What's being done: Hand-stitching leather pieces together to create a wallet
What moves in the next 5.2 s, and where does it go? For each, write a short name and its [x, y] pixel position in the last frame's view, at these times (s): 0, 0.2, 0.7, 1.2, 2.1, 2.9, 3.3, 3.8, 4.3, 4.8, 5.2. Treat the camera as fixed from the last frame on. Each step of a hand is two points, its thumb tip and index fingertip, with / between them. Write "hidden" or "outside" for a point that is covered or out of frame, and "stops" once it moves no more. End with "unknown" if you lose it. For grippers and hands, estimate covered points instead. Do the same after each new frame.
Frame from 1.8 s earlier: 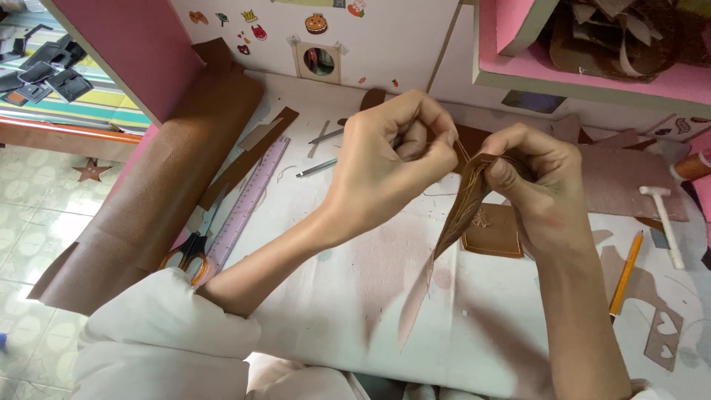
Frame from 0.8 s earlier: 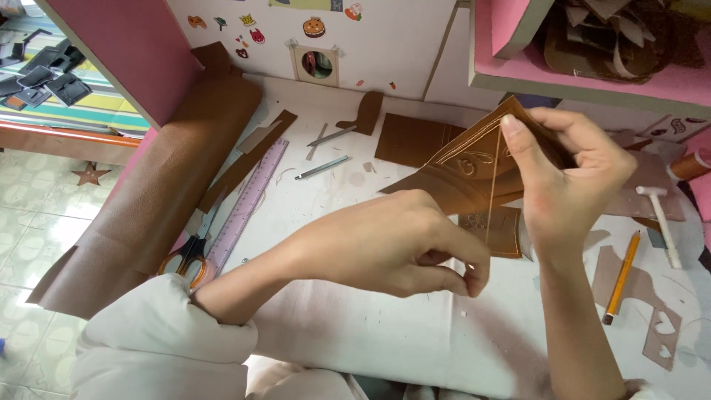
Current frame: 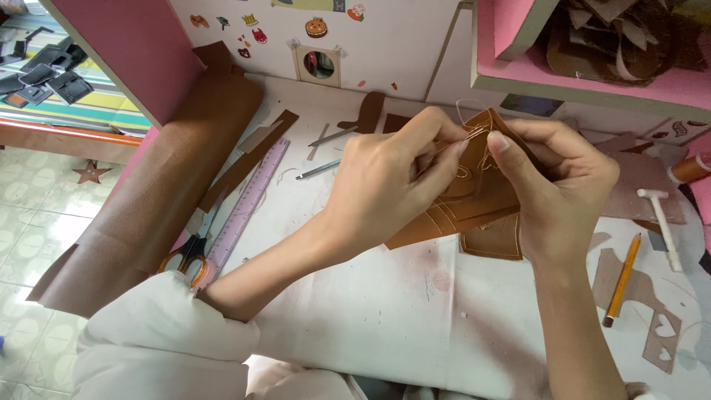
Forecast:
brown stitched leather wallet panel: [472, 191] [472, 191] [463, 187] [449, 187] [454, 262] [511, 263] [505, 269] [481, 275] [493, 276] [461, 230] [450, 231]
sewing needle with tan thread: [473, 133] [475, 132] [464, 134] [468, 133] [379, 82] [500, 170] [496, 168] [493, 170] [496, 165] [491, 157] [503, 159]
left hand: [450, 147]/[448, 155] [451, 143]/[449, 151] [456, 140]/[444, 145] [463, 135]/[467, 151] [368, 71]/[395, 36] [472, 174]/[474, 180] [466, 167]/[482, 178] [474, 163]/[481, 177] [479, 161]/[498, 171] [484, 162]/[490, 120] [488, 155]/[483, 166]
right hand: [491, 133]/[500, 125] [489, 137]/[499, 127] [480, 150]/[483, 140] [469, 148]/[478, 147] [516, 156]/[510, 156] [509, 160]/[502, 169] [510, 160]/[498, 169] [503, 164]/[487, 159] [511, 157]/[500, 160] [490, 155]/[484, 148] [463, 162]/[464, 155]

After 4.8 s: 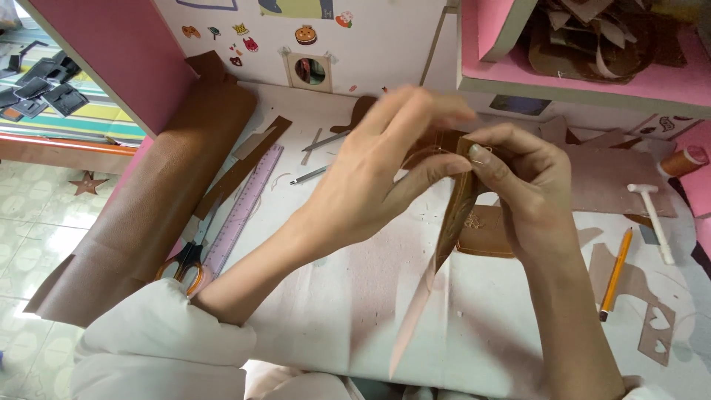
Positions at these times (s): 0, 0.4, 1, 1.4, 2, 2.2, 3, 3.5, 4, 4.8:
brown stitched leather wallet panel: [450, 228] [439, 229] [448, 221] [453, 217] [443, 206] [471, 188] [465, 199] [461, 200] [451, 191] [431, 229]
sewing needle with tan thread: [475, 156] [487, 156] [506, 158] [469, 159] [427, 110] [432, 115] [463, 144] [462, 143] [449, 140] [398, 92]
left hand: [464, 160]/[469, 119] [467, 153]/[463, 164] [442, 146]/[457, 118] [457, 160]/[470, 159] [418, 106]/[424, 110] [370, 127]/[416, 123] [451, 155]/[442, 164] [450, 150]/[436, 158] [447, 144]/[429, 158] [392, 83]/[410, 98]
right hand: [475, 153]/[469, 146] [449, 161]/[450, 154] [510, 152]/[507, 143] [472, 159]/[471, 121] [471, 150]/[476, 144] [500, 118]/[512, 115] [492, 132]/[499, 128] [481, 139]/[489, 135] [470, 151]/[464, 150] [456, 174]/[461, 163]

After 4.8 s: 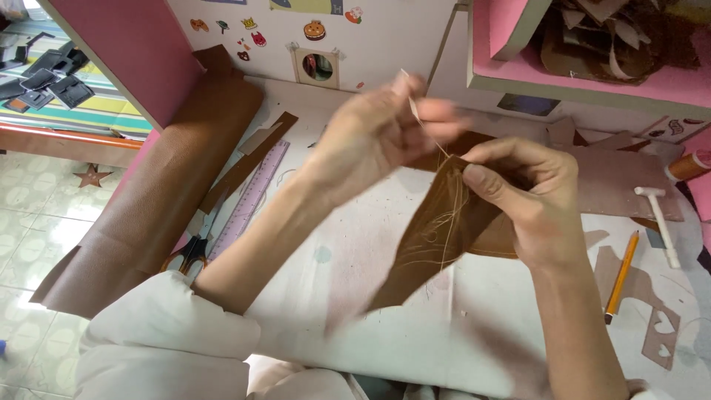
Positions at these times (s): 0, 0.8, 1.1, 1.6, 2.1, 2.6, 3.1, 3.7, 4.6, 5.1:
brown stitched leather wallet panel: [439, 228] [503, 275] [509, 259] [510, 259] [507, 256] [460, 250] [456, 213] [455, 256] [470, 190] [489, 173]
sewing needle with tan thread: [409, 89] [478, 135] [497, 160] [497, 160] [493, 164] [483, 153] [485, 153] [487, 154] [460, 148] [465, 144]
left hand: [404, 80]/[421, 95] [451, 125]/[459, 137] [478, 167]/[499, 169] [478, 166]/[499, 166] [473, 162]/[490, 164] [468, 144]/[476, 143] [425, 155]/[439, 164] [474, 162]/[500, 145] [447, 151]/[443, 150] [470, 229]/[462, 233]
right hand: [464, 173]/[470, 162] [504, 161]/[508, 147] [502, 161]/[505, 151] [497, 155]/[497, 151] [503, 156]/[500, 159] [492, 153]/[499, 160] [464, 138]/[462, 140] [494, 158]/[509, 149] [480, 138]/[496, 134] [497, 131]/[504, 128]

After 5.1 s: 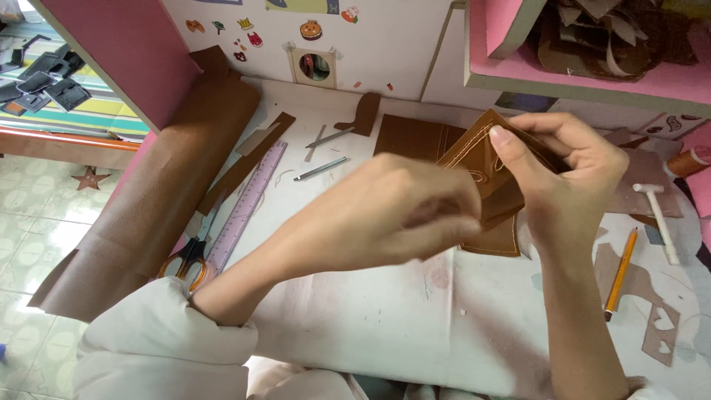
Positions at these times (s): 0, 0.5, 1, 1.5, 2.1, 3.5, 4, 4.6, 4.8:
brown stitched leather wallet panel: [489, 172] [472, 198] [469, 201] [463, 196] [466, 200] [452, 235] [460, 244] [442, 263] [486, 280]
sewing needle with tan thread: [465, 144] [471, 140] [472, 137] [467, 139] [472, 137] [341, 26] [311, 16] [485, 169] [492, 170]
left hand: [471, 229]/[463, 233] [451, 154]/[449, 154] [451, 143]/[449, 146] [453, 145]/[453, 144] [456, 143]/[462, 137] [340, 24]/[353, 40] [303, 6]/[315, 29] [470, 169]/[486, 170] [478, 176]/[497, 168]
right hand: [497, 130]/[504, 127] [489, 138]/[498, 135] [484, 143]/[493, 138] [482, 142]/[489, 137] [484, 141]/[494, 134] [467, 174]/[469, 172] [474, 170]/[473, 175] [506, 161]/[501, 164] [514, 166]/[509, 164]

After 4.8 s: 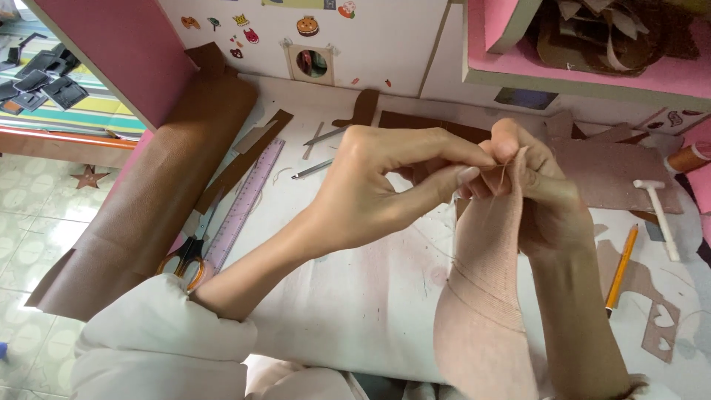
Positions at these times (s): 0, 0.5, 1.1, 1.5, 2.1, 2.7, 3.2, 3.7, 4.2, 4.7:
brown stitched leather wallet panel: [484, 278] [473, 278] [472, 279] [463, 243] [460, 256] [469, 228] [471, 237] [473, 218] [455, 212] [451, 223]
sewing needle with tan thread: [490, 167] [490, 169] [493, 170] [484, 163] [486, 163] [483, 162] [478, 174] [503, 161] [487, 149] hidden
left hand: [476, 173]/[495, 165] [467, 167]/[500, 162] [472, 168]/[494, 170] [467, 162]/[484, 165] [467, 163]/[487, 159] [468, 159]/[484, 160] [468, 167]/[480, 176] [470, 155]/[484, 154] [449, 134]/[461, 147] [467, 148]/[470, 159]
right hand: [513, 163]/[508, 161] [510, 163]/[504, 170] [513, 167]/[502, 176] [504, 160]/[493, 162] [507, 162]/[496, 163] [506, 160]/[499, 158] [496, 175]/[489, 167] [501, 158]/[497, 151] [478, 156]/[476, 136] [457, 165]/[466, 155]

